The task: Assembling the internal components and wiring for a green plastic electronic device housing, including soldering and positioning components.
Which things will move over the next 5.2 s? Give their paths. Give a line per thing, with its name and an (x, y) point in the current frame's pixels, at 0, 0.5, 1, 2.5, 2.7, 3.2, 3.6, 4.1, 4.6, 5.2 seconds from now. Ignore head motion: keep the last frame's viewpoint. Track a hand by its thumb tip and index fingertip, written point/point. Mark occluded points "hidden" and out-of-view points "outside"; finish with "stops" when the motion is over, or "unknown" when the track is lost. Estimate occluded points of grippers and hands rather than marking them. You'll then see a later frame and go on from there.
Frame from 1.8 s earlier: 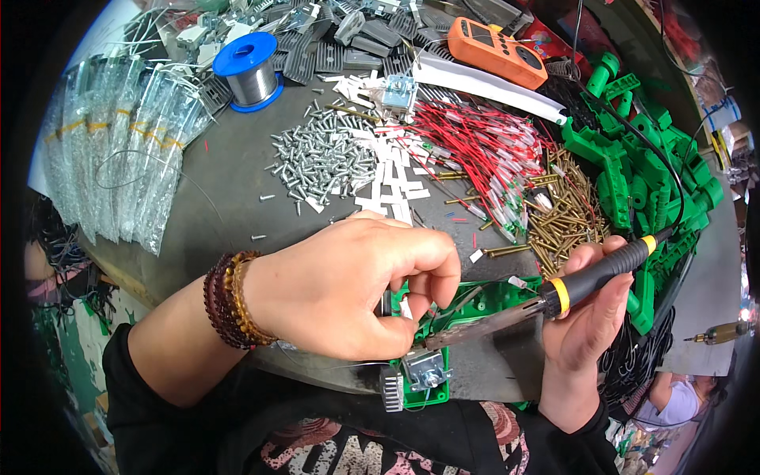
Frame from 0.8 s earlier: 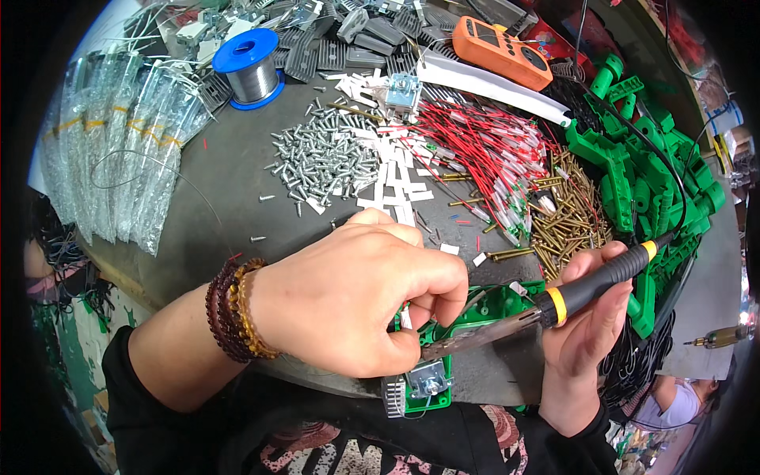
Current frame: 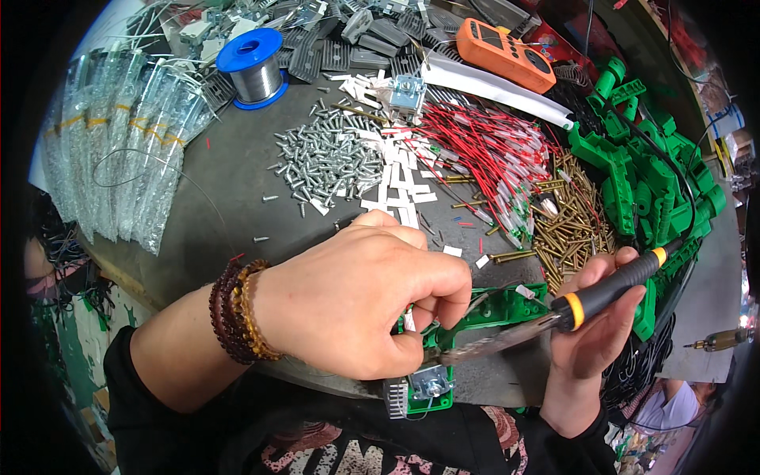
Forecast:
black and yellow soldering iron: (582, 306) (601, 299) (601, 300) (601, 302) (600, 302) (599, 299) (593, 293) (593, 293) (586, 291) (591, 300)
green housing with bubble-wrapped plate: (460, 324) (458, 324) (458, 325) (462, 324) (460, 324) (462, 325) (464, 329) (438, 312) stops
left hand: (403, 336)/(434, 326) (405, 337)/(433, 325) (404, 337)/(435, 327) (407, 334)/(435, 325) (406, 334)/(432, 327) (407, 334)/(435, 328) (406, 337)/(436, 329) (377, 426)/(407, 443) unknown
right hand: (644, 290)/(620, 247) (656, 285)/(636, 248) (657, 285)/(636, 248) (656, 287)/(638, 250) (656, 287)/(638, 250) (650, 282)/(633, 244) (646, 274)/(628, 244) (643, 274)/(627, 244) (639, 272)/(620, 242) (645, 283)/(629, 252)

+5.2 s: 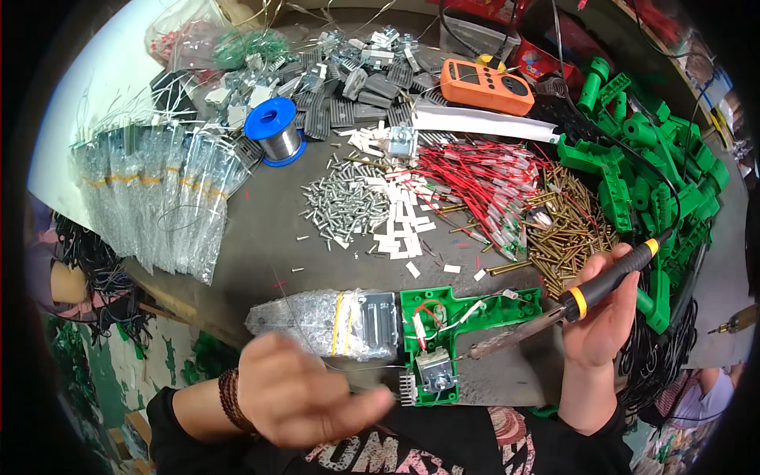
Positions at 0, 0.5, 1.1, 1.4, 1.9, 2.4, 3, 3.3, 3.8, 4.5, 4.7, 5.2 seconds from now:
black and yellow soldering iron: (585, 298) (587, 297) (580, 292) (561, 289) hidden hidden (555, 285) (556, 285) (556, 286) (558, 286) (559, 293) (559, 305)
black power cord: hidden hidden hidden hidden hidden hidden hidden hidden (523, 271) (522, 282) (520, 274) (526, 300)
strand of solder wire: (232, 216) (232, 216) (232, 216) (231, 224) (253, 215) (274, 214) (289, 213) (291, 211) (276, 219) stops
small indicator lamp with white-sleeved lead: (511, 293) (511, 293) (511, 293) (511, 293) (511, 293) (511, 293) (511, 293) (511, 293) (511, 299) (495, 270) (459, 260) (462, 268)
left hand: (346, 391)/(371, 399) (346, 379)/(359, 371) outside (351, 389)/(355, 387) (376, 350)/(393, 343) (390, 349)/(405, 347) (398, 353)/(417, 347) (399, 354)/(415, 352) (494, 307)/(506, 288) (483, 276)/(488, 266) (448, 265)/(447, 261) (463, 272)/(455, 265)
right hand: (638, 275)/(618, 249) (638, 272)/(617, 241) (632, 268)/(610, 241) (616, 262)/(596, 239) unknown

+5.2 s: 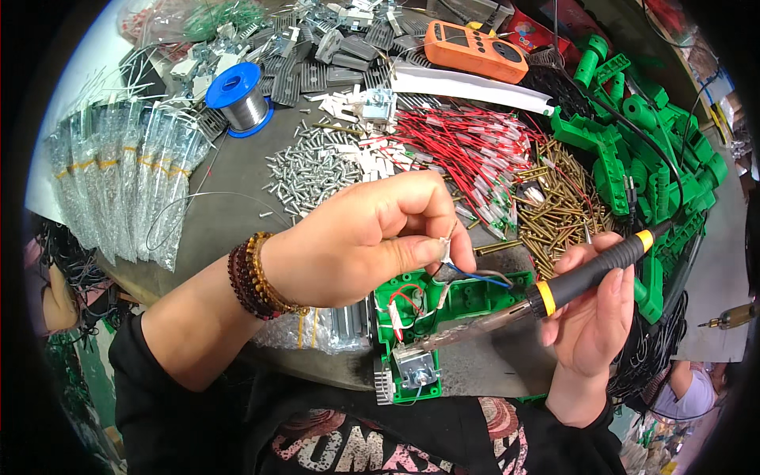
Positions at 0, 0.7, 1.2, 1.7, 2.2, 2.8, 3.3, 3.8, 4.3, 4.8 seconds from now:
black and yellow soldering iron: (555, 292) (560, 291) (564, 298) (566, 299) (570, 302) (573, 295) (574, 298) (613, 306) (601, 73) (568, 66)
green housing with bubble-wrapped plate: (413, 306) (413, 306) (413, 306) (413, 306) (413, 306) (413, 306) (413, 306) (413, 306) (461, 311) (451, 314)
black power cord: (520, 289) (509, 290) (518, 284) (527, 282) (532, 288) (534, 288) (530, 288) (551, 290) (574, 306) (565, 298)
small indicator lamp with white-sleeved lead: (445, 249) (431, 313) (441, 306) (442, 303) (429, 329) hidden hidden hidden hidden hidden
left hand: (446, 254)/(436, 245) (418, 313)/(435, 310) (426, 312)/(445, 296) (433, 309)/(447, 294) (420, 321)/(440, 312) (413, 324)/(442, 316) (413, 325)/(440, 318) (418, 325)/(445, 316) (411, 332)/(438, 321) (412, 332)/(436, 321)
right hand: (625, 268)/(601, 230) (620, 271)/(598, 237) (625, 284)/(603, 243) (625, 283)/(605, 242) (628, 291)/(611, 246) (634, 281)/(615, 242) (629, 282)/(610, 242) (668, 290)/(656, 250) (598, 86)/(606, 66) (564, 314)/(580, 302)

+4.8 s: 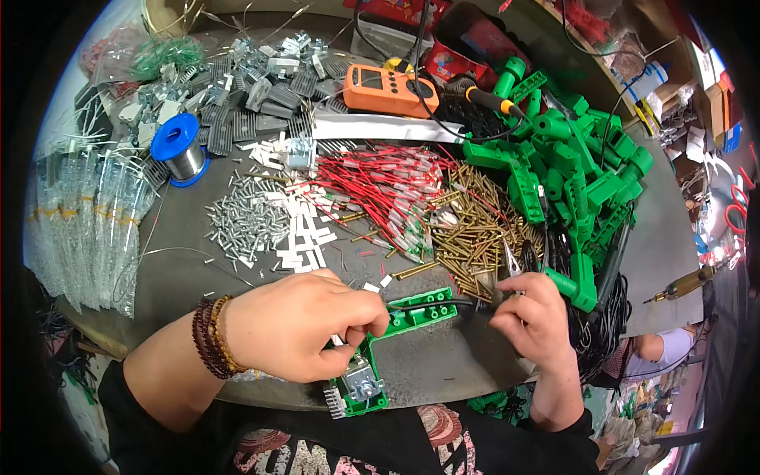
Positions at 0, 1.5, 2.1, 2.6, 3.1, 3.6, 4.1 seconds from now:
black power cord: (484, 305) (539, 273) (553, 245) (536, 245) (537, 247) (543, 250) (546, 254)
left hand: (350, 352)/(368, 340) (341, 352)/(358, 343) (342, 350)/(364, 337) (349, 353)/(374, 342) (356, 356)/(371, 341) (360, 360)/(371, 347) (361, 364)/(372, 355)
right hand: (491, 318)/(504, 306) (539, 280)/(550, 271) (575, 231)/(590, 214) (378, 396)/(366, 393) (370, 396)/(370, 394) (373, 397)/(373, 393) (371, 397)/(377, 395)

